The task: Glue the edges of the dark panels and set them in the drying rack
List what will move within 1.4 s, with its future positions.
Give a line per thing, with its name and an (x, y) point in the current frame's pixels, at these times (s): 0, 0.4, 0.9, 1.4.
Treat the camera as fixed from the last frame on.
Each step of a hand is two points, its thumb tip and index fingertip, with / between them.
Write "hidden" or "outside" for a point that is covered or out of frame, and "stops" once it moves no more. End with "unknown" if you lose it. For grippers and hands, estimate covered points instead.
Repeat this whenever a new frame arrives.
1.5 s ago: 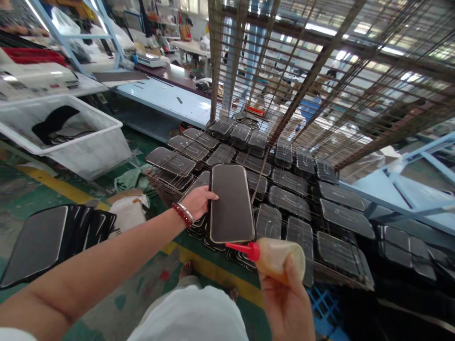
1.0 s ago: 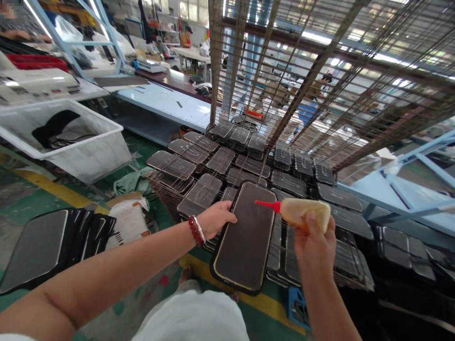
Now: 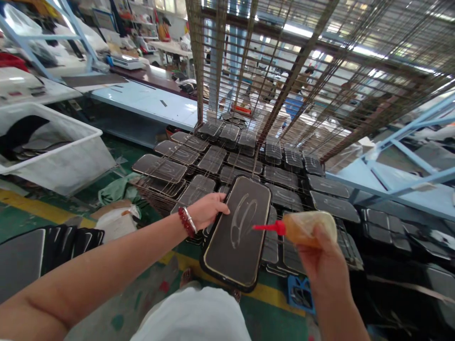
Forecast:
glue squeeze bottle with red nozzle: (307, 229) (300, 227) (281, 199) (265, 200)
dark rounded rectangular panel: (237, 233) (228, 224) (216, 228) (208, 227)
left hand: (231, 216)/(238, 205) (220, 209)/(228, 199) (213, 216)/(223, 206) (210, 214)/(219, 208)
right hand: (317, 225)/(314, 219) (311, 223)/(305, 217) (289, 194)/(294, 193) (270, 195)/(281, 192)

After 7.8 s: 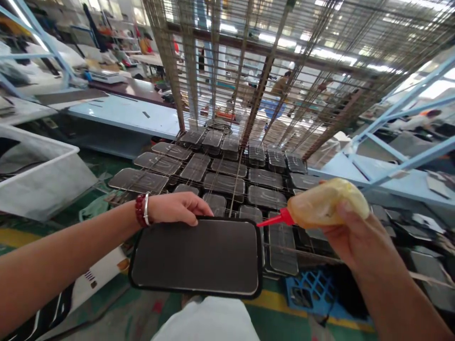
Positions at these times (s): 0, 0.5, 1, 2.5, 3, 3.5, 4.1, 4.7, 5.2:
glue squeeze bottle with red nozzle: (325, 206) (319, 204) (318, 206) (316, 213) (290, 222) (268, 238) (263, 216) (254, 232) (264, 221)
dark rounded rectangular panel: (197, 256) (203, 256) (203, 259) (208, 238) (207, 232) (205, 224) (195, 224) (188, 218) (185, 208)
left hand: (195, 231)/(214, 226) (205, 229)/(220, 226) (205, 230)/(221, 228) (198, 214)/(206, 205) (195, 212)/(202, 203) (189, 211)/(196, 201) (175, 215)/(182, 203) (168, 215)/(180, 200) (165, 219)/(163, 208)
right hand: (338, 200)/(326, 185) (327, 200)/(322, 188) (327, 203)/(324, 190) (324, 208)/(321, 202) (298, 217)/(296, 211) (275, 234)/(276, 225) (267, 215)/(268, 206) (258, 231)/(260, 213) (268, 218)/(270, 211)

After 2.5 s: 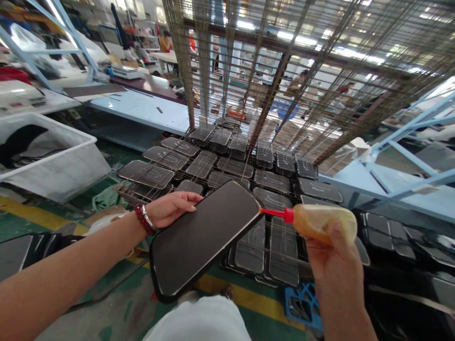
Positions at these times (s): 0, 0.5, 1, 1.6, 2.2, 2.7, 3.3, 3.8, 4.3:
glue squeeze bottle with red nozzle: (323, 224) (293, 230) (267, 245) (263, 221) (253, 237) (265, 226) (260, 240) (266, 237) (258, 236)
dark rounded rectangular panel: (205, 237) (204, 231) (204, 223) (194, 221) (188, 215) (185, 204) (190, 204) (192, 206) (190, 197)
left hand: (197, 212)/(206, 203) (194, 209)/(203, 200) (189, 208)/(197, 198) (175, 210)/(182, 199) (168, 209)/(181, 196) (165, 213)/(165, 202) (174, 215)/(167, 208) (178, 216)/(171, 209) (188, 210)/(184, 205)
right hand: (333, 219)/(330, 212) (302, 226)/(301, 219) (275, 242)/(277, 232) (268, 220)/(270, 211) (257, 236)/(261, 217) (269, 224)/(272, 217) (265, 241)/(275, 225) (268, 241)/(283, 222) (261, 230)/(251, 225)

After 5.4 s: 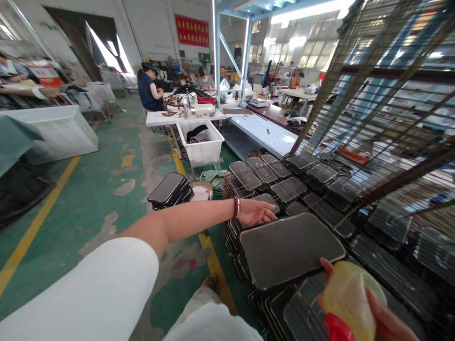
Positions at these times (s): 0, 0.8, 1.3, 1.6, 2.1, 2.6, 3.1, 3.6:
glue squeeze bottle with red nozzle: hidden outside (452, 313) (432, 314) (399, 319) (369, 327) (376, 337) (402, 306)
dark rounded rectangular panel: (291, 249) (266, 243) (269, 249) (270, 250) (272, 248) (274, 242) (276, 225) (294, 253)
left hand: (273, 208)/(277, 222) (263, 222)/(276, 220) (266, 227)/(279, 224) (267, 227)/(280, 224) (266, 226)/(278, 222) (265, 223)/(276, 220) (265, 214)/(275, 209) (283, 239)/(287, 228)

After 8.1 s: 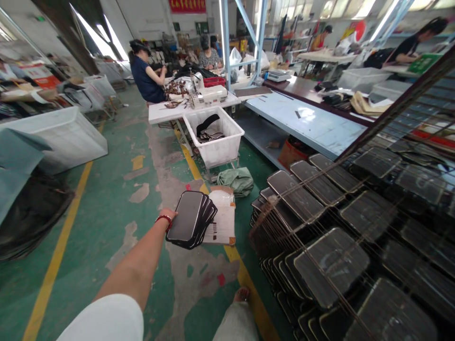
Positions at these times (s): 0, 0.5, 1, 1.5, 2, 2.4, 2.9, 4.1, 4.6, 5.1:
dark rounded rectangular panel: hidden (183, 208) outside hidden hidden hidden hidden outside outside outside

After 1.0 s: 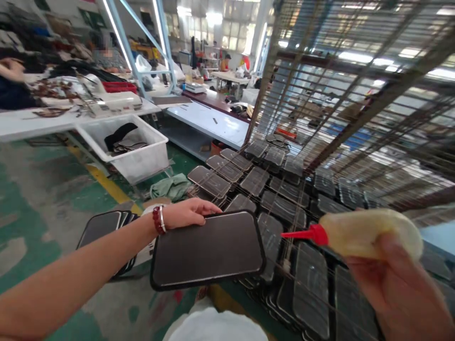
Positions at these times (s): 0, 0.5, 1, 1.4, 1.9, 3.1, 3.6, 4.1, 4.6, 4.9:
glue squeeze bottle with red nozzle: hidden (433, 260) outside outside outside (372, 316) (382, 317) (431, 334) outside outside
dark rounded rectangular panel: (208, 249) (266, 272) (282, 275) (277, 268) (286, 276) (278, 248) (273, 230) (287, 230) stops
left hand: (202, 228)/(222, 215) (267, 243)/(289, 242) (284, 245)/(300, 243) (280, 239)/(293, 233) (279, 241)/(287, 228) (267, 226)/(275, 213) (261, 218)/(264, 205) (267, 229)/(264, 217) (270, 231)/(266, 219) (269, 233)/(264, 222)

